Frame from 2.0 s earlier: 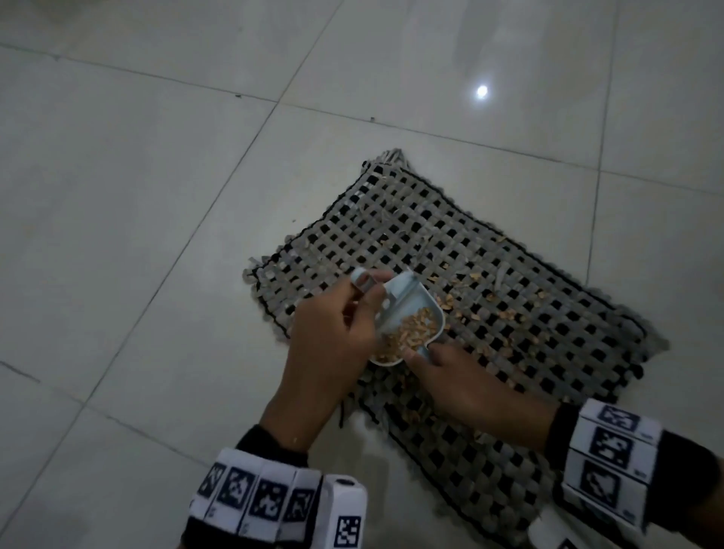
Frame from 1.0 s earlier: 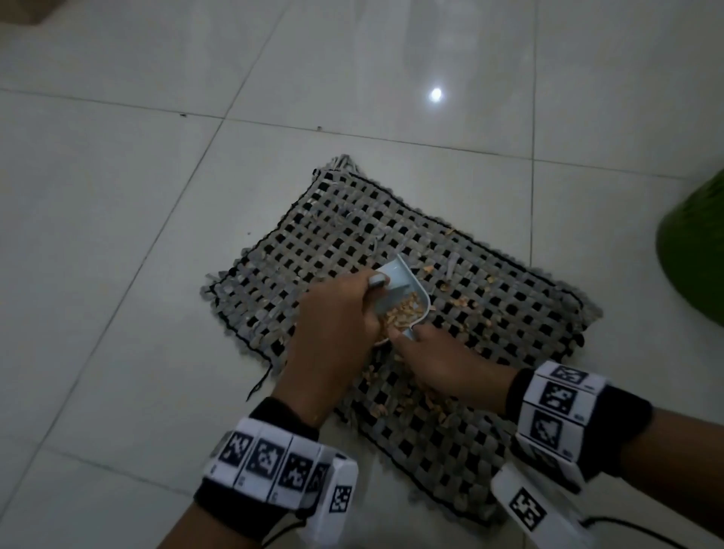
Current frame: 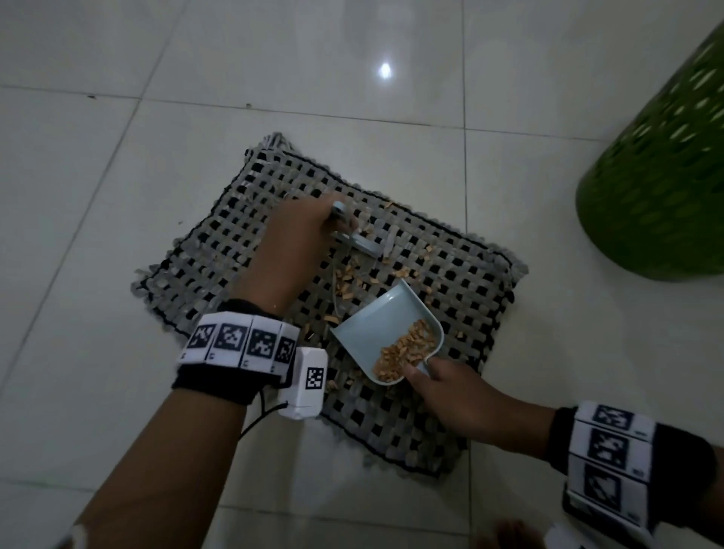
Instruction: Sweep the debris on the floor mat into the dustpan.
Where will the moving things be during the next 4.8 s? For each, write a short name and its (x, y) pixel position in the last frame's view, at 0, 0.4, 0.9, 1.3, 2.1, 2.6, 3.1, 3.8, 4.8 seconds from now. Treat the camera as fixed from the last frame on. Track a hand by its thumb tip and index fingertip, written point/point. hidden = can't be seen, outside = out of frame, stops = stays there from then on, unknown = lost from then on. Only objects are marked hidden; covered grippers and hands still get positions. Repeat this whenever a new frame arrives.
small light blue dustpan: (388, 333) (391, 333) (403, 331) (405, 335) (405, 326) (389, 311) (391, 313) (393, 314) (387, 312)
small light blue hand brush: (351, 232) (347, 249) (380, 283) (394, 293) (409, 315) (357, 197) (364, 173) (377, 189) (337, 226)
pile of tan debris bits: (405, 350) (408, 351) (413, 347) (413, 347) (426, 350) (403, 330) stops
left hand: (332, 220)/(353, 226) (329, 229)/(348, 242) (384, 290)/(373, 298) (394, 303)/(388, 299) (414, 351)/(414, 319) (340, 194)/(356, 189) (345, 162)/(365, 166) (367, 171)/(382, 179) (326, 207)/(344, 214)
right hand: (403, 364)/(422, 392) (407, 363)/(414, 389) (413, 359)/(415, 375) (412, 358)/(421, 382) (413, 359)/(424, 391) (401, 342)/(407, 372) (401, 341)/(400, 362) (401, 340)/(399, 355) (400, 342)/(395, 356)

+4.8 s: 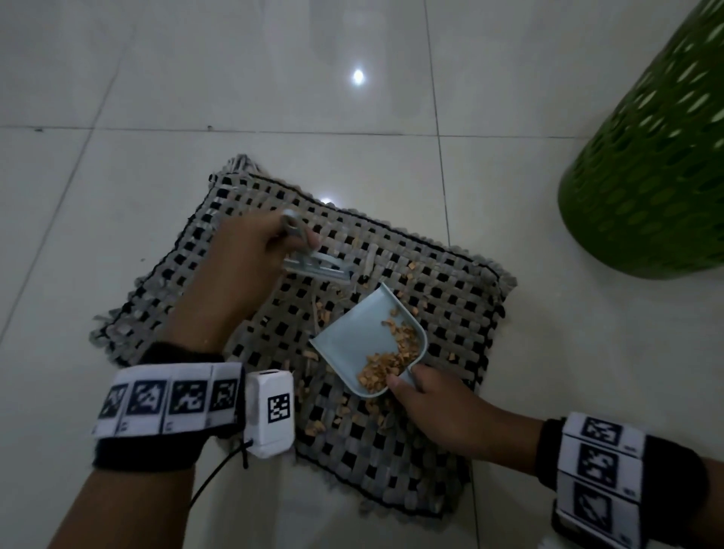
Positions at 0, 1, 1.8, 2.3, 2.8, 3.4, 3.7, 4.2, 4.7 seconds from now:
small light blue dustpan: (371, 341) (378, 350) (374, 352) (384, 366) (380, 366) (381, 367) (380, 367) (416, 369) (428, 384)
small light blue hand brush: (308, 256) (341, 236) (325, 263) (347, 316) (293, 288) (328, 306) (310, 291) (380, 266) (400, 257)
pile of tan debris bits: (390, 359) (395, 367) (394, 368) (399, 384) (399, 385) (398, 385) (399, 386) (431, 391) (445, 406)
left hand: (294, 236)/(315, 242) (320, 220)/(337, 218) (312, 263)/(326, 255) (337, 327)/(343, 316) (286, 290)/(292, 303) (326, 304)/(328, 311) (300, 293)/(310, 292) (368, 265)/(380, 254) (378, 244)/(402, 249)
right hand: (387, 373)/(385, 387) (394, 381)/(404, 408) (393, 382)/(406, 412) (399, 397)/(410, 426) (399, 396)/(408, 419) (399, 397)/(416, 427) (399, 397)/(417, 429) (430, 411)/(446, 445) (443, 421)/(461, 454)

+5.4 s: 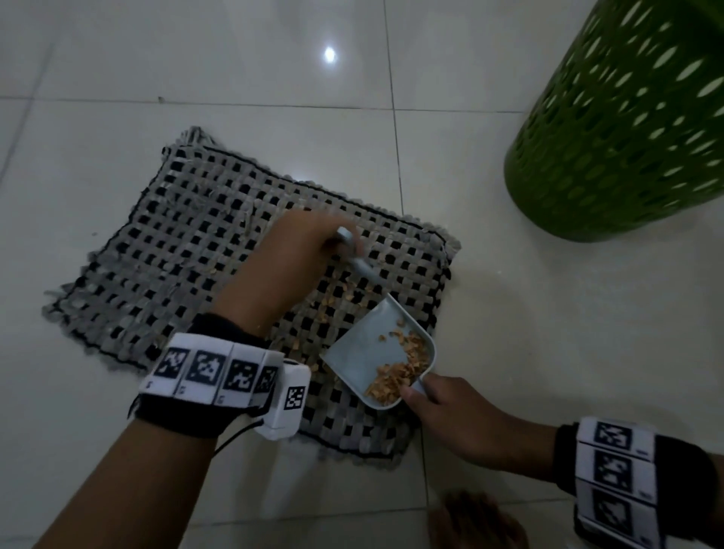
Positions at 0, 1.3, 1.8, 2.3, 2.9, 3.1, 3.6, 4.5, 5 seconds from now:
small light blue dustpan: (381, 353) (383, 358) (386, 357) (400, 358) (397, 361) (402, 359) (400, 360) (400, 361) (406, 362)
small light blue hand brush: (355, 258) (364, 224) (303, 249) (369, 317) (339, 303) (379, 331) (373, 320) (373, 321) (388, 343)
pile of tan debris bits: (399, 371) (402, 375) (406, 372) (414, 374) (411, 375) (414, 374) (415, 374) (415, 377) (420, 370)
left hand: (332, 246)/(360, 252) (351, 221)/(366, 217) (293, 255)/(302, 239) (375, 377)/(367, 323) (339, 336)/(341, 300) (396, 376)/(387, 338) (375, 326)/(376, 314) (381, 346)/(382, 318) (393, 345)/(396, 329)
right hand: (402, 383)/(414, 406) (403, 388)/(408, 409) (410, 387)/(421, 411) (419, 385)/(426, 404) (418, 387)/(422, 401) (420, 388)/(424, 406) (420, 388)/(428, 402) (420, 389)/(432, 407) (427, 388)/(438, 407)

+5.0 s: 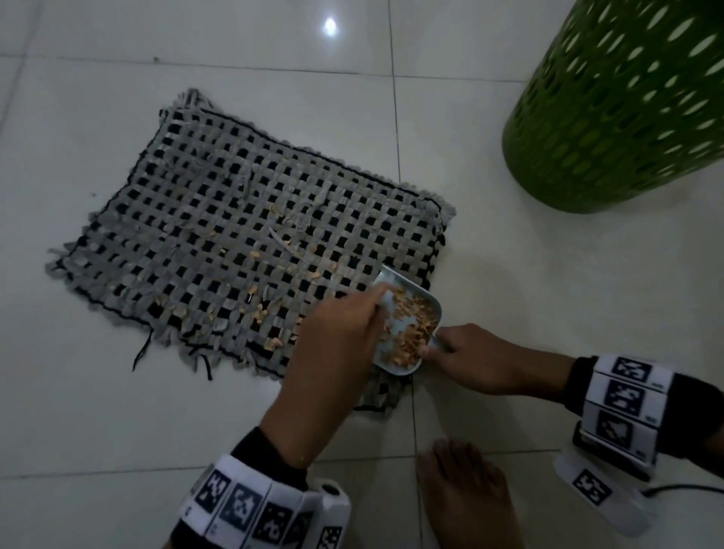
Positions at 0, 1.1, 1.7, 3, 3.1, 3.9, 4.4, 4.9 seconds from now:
small light blue dustpan: (398, 321) (390, 334) (392, 334) (383, 333) (374, 328) stops
small light blue hand brush: (381, 298) (333, 315) (342, 305) (290, 255) (302, 236) (265, 251) (276, 227) (324, 262)
pile of tan debris bits: (412, 329) (406, 343) (405, 343) (400, 344) (391, 341) stops
left hand: (386, 298)/(389, 286) (336, 325)/(343, 301) (346, 319)/(355, 297) (286, 263)/(294, 251) (291, 242)/(301, 232) (237, 254)/(268, 241) (257, 232)/(273, 223) (308, 268)/(320, 259)

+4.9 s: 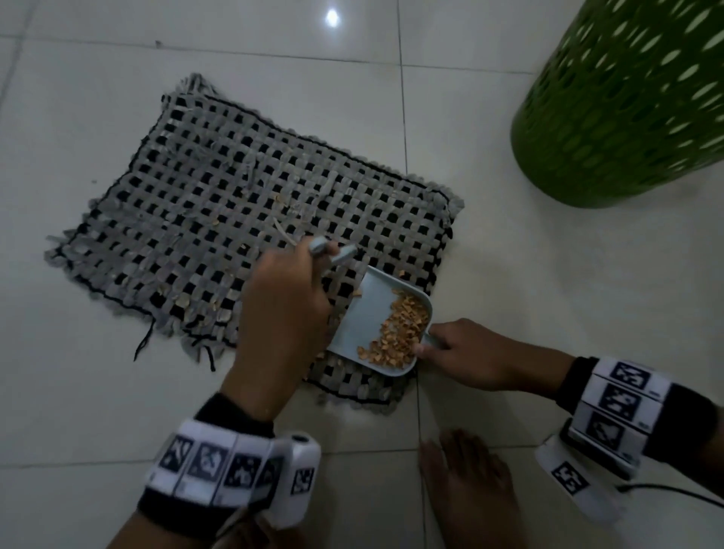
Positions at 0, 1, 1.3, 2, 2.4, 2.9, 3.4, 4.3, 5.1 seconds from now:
small light blue dustpan: (381, 323) (383, 322) (383, 322) (394, 330) (427, 357) (428, 354) (422, 349) (425, 351) (412, 342)
small light blue hand brush: (331, 252) (327, 280) (310, 265) (354, 280) (392, 251) (386, 250) (363, 266) (363, 215) (271, 305)
pile of tan debris bits: (397, 334) (397, 334) (397, 334) (406, 343) (442, 369) (443, 367) (436, 361) (439, 362) (427, 351)
left hand: (315, 258)/(327, 249) (331, 307)/(334, 283) (309, 276)/(318, 268) (359, 296)/(363, 279) (375, 246)/(391, 241) (363, 245)/(386, 246) (335, 262)/(358, 260) (346, 204)/(364, 208) (290, 328)/(293, 305)
right hand: (410, 344)/(424, 360) (410, 343)/(426, 359) (411, 343)/(429, 359) (421, 356)/(427, 372) (460, 384)/(460, 397) (461, 381)/(464, 397) (456, 377)/(450, 385) (459, 376)/(459, 386) (444, 360)/(467, 375)

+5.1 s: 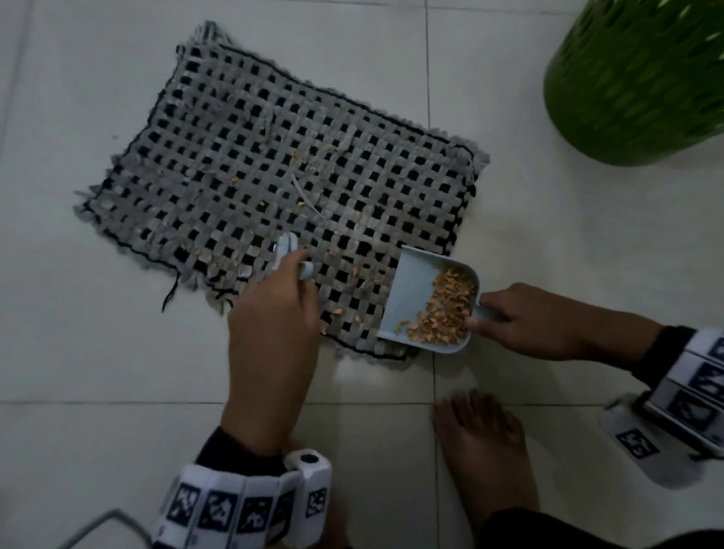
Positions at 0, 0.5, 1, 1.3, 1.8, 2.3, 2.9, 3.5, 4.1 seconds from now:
small light blue hand brush: (291, 257) (355, 269) (394, 274) (320, 261) (348, 256) (364, 247) (381, 236) (415, 279) (376, 285)
left hand: (309, 279)/(312, 258) (365, 285)/(374, 268) (399, 286)/(405, 270) (329, 272)/(339, 255) (356, 268)/(366, 251) (365, 258)/(375, 242) (385, 249)/(390, 228) (420, 287)/(421, 272) (396, 302)/(397, 292)
right hand: (461, 317)/(484, 332) (461, 318)/(488, 331) (460, 317)/(486, 332) (464, 312)/(491, 324) (464, 314)/(489, 326) (474, 325)/(498, 340) (473, 324)/(497, 337) (473, 324)/(495, 338) (473, 315)/(500, 327)

